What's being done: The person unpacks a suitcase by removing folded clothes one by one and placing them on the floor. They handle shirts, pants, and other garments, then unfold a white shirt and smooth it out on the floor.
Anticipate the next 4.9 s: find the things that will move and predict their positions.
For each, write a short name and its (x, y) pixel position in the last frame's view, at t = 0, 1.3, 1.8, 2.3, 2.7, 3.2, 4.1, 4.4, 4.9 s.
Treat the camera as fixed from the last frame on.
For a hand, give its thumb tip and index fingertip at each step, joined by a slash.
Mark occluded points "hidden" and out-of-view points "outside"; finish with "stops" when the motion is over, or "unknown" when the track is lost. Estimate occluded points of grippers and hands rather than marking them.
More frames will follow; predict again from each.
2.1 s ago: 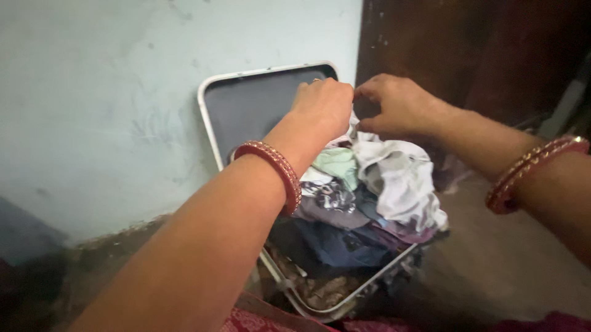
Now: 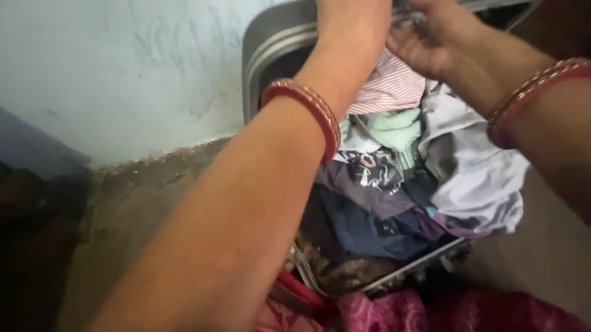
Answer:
gray hard-shell suitcase lid: (300, 32) (406, 61) (326, 27) (311, 28) stops
pink and white striped shirt: (392, 88) (392, 88) (392, 88) (392, 88) (392, 88) (438, 81) (449, 23) (420, 20) (435, 15)
left hand: (383, 12)/(383, 8) (386, 92)/(403, 74) (303, 18)/(306, 8) (331, 60)/(332, 11) (407, 147)/(380, 73) (392, 124)/(389, 107) (392, 54)/(388, 45) (416, 12)/(409, 4) (436, 41)/outside
right hand: outside/(394, 8) (395, 101)/(393, 100) (328, 59)/(336, 16) (393, 113)/(393, 70) (429, 150)/(437, 92) (431, 153)/(445, 86) (378, 97)/(418, 13) (375, 66)/(411, 14) outside/(438, 17)

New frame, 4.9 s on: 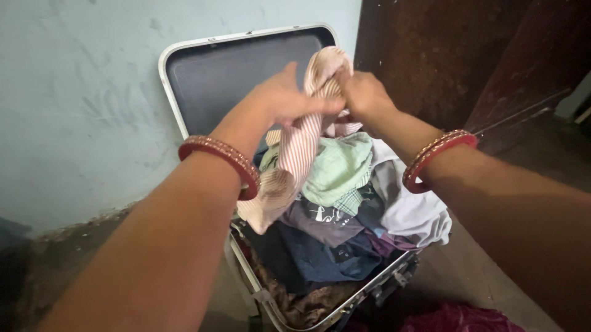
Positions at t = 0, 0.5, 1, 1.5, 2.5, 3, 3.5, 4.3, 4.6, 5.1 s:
pink and white striped shirt: (305, 124) (364, 67) (471, 58) (540, 93) (448, 163) (505, 132) (552, 105) (586, 3) outside outside
pale gray-white shirt: (411, 203) (411, 203) (411, 203) (411, 203) (411, 203) (442, 202) (435, 181) (522, 217) stops
bunch of green plaid and black printed shirts: (337, 171) (337, 171) (337, 171) (337, 171) (337, 171) (385, 152) (372, 122) (302, 187) stops
left hand: (336, 106)/(299, 63) (355, 42)/(361, 40) (413, 129)/(403, 72) (482, 113)/(474, 100) (346, 176)/(336, 154) (372, 124)/(368, 112) (363, 108)/(358, 87) (419, 107)/(406, 96) (401, 24)/(425, 28) (478, 64)/(472, 43)
right hand: (340, 71)/(338, 86) (371, 53)/(353, 56) (471, 31)/(460, 28) (539, 66)/(522, 65) (404, 205)/(425, 156) (451, 153)/(474, 123) (430, 123)/(434, 106) outside (534, 27)/(504, 14) outside

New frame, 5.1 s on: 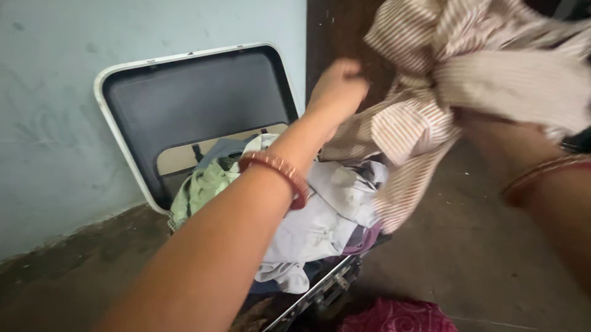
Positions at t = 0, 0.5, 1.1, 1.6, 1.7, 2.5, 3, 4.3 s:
pink and white striped shirt: (443, 88) (494, 137) (555, 221) (506, 307) stops
pale gray-white shirt: (323, 212) (323, 212) (323, 212) (323, 212) (323, 212) (432, 183) (464, 252) (451, 256)
bunch of green plaid and black printed shirts: (205, 189) (205, 189) (205, 189) (205, 189) (205, 189) (205, 189) (205, 189) (222, 208)
left hand: (359, 85)/(358, 67) (342, 174)/(332, 141) (361, 199)/(355, 162) (328, 207)/(307, 146) (323, 205)/(302, 157) (424, 149)/(408, 117) (355, 169)/(348, 149) (249, 179)/(245, 153)
right hand: (459, 65)/(450, 51) (518, 97)/(527, 81) (523, 145)/(543, 123) (409, 200)/(408, 171) (386, 205)/(385, 168) (442, 151)/(457, 116) (431, 203)/(432, 174) (314, 194)/(298, 174)

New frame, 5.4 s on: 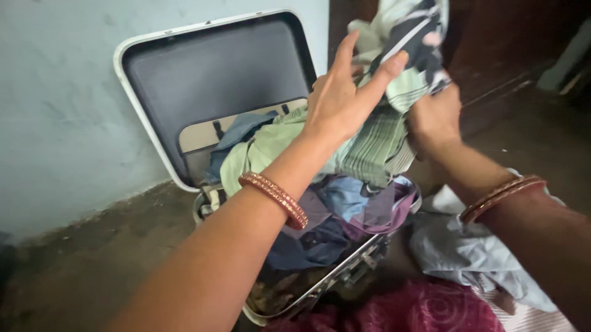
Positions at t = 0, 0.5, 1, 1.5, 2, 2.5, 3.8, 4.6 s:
bunch of green plaid and black printed shirts: (365, 120) (468, 94) (494, 113) (520, 152) (533, 229) (510, 272) stops
blue denim shirt: (238, 136) (238, 136) (238, 136) (238, 136) (238, 136) (291, 157) (294, 161) (290, 157)
left hand: (403, 66)/(352, 32) (424, 161)/(387, 80) (376, 126)/(372, 124) (500, 108)/(496, 101) (577, 179)/(584, 121) (357, 167)/(354, 129) (302, 223)/(275, 178) (297, 225)/(271, 173)
right hand: (407, 75)/(417, 71) (562, 36)/(539, 34) outside outside outside (389, 168)/(396, 138) (332, 228)/(319, 177) (334, 212)/(326, 184)

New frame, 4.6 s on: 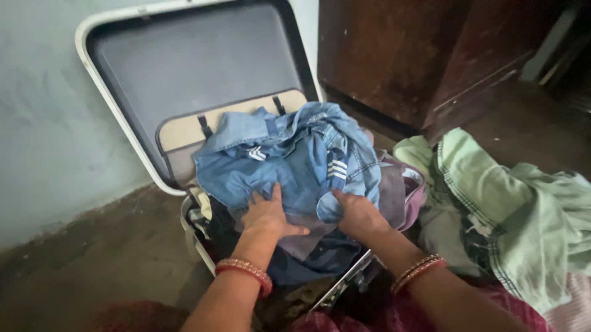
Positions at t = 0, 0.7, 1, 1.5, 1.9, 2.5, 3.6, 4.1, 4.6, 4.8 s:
blue denim shirt: (291, 161) (326, 174) (357, 180) (510, 118) (553, 161) (492, 198) stops
dark gray shirt: (309, 235) (309, 235) (309, 235) (309, 235) (309, 235) (309, 235) (307, 181) (325, 180) (397, 130) (487, 92)
left hand: (308, 236)/(273, 180) (307, 135)/(314, 138) (435, 136)/(445, 137) (367, 143)/(363, 123) (347, 166)/(343, 147) (255, 197)/(242, 180) (248, 189)/(231, 181) (265, 202)/(252, 186) (327, 184)/(315, 164) (379, 174)/(365, 151)
right hand: (345, 219)/(334, 189) (385, 164)/(390, 128) (387, 176)/(400, 143) (583, 67)/(546, 67) (583, 62)/(554, 69) (286, 213)/(303, 177) (274, 206)/(292, 188) (302, 194)/(318, 193) (447, 125)/(449, 90) (587, 69)/outside

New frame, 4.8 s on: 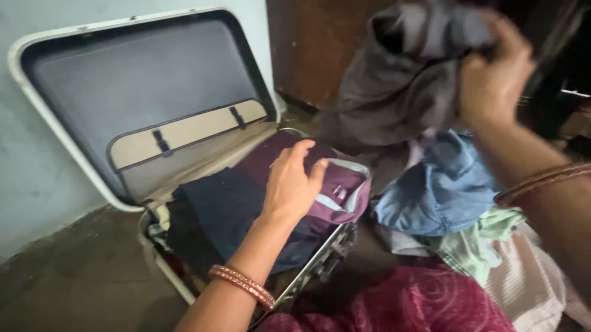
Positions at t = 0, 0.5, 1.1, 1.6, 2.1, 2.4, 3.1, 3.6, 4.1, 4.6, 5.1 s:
dark gray shirt: (406, 83) (478, 138) (471, 180) stops
purple shirt with pale collar: (323, 180) (323, 180) (323, 180) (323, 180) (323, 180) (323, 180) (310, 174) (316, 191) (325, 169) (412, 91) (474, 96)
left hand: (324, 162)/(310, 142) (338, 175)/(325, 152) (265, 202)/(254, 183) (277, 225)/(253, 193) (279, 234)/(251, 201) (280, 235)/(253, 203) (275, 237)/(257, 199) (273, 237)/(249, 205) (273, 233)/(250, 196) (329, 163)/(310, 127) (352, 161)/(342, 128)
right hand: (476, 60)/(483, 18) (480, 128)/(508, 90) (345, 181)/(355, 139) (286, 204)/(288, 169) (293, 212)/(289, 176) (294, 201)/(285, 187) (320, 178)/(310, 173) (316, 231)/(310, 183) (351, 167)/(346, 155) (467, 48)/(460, 25) (485, 113)/(498, 91)

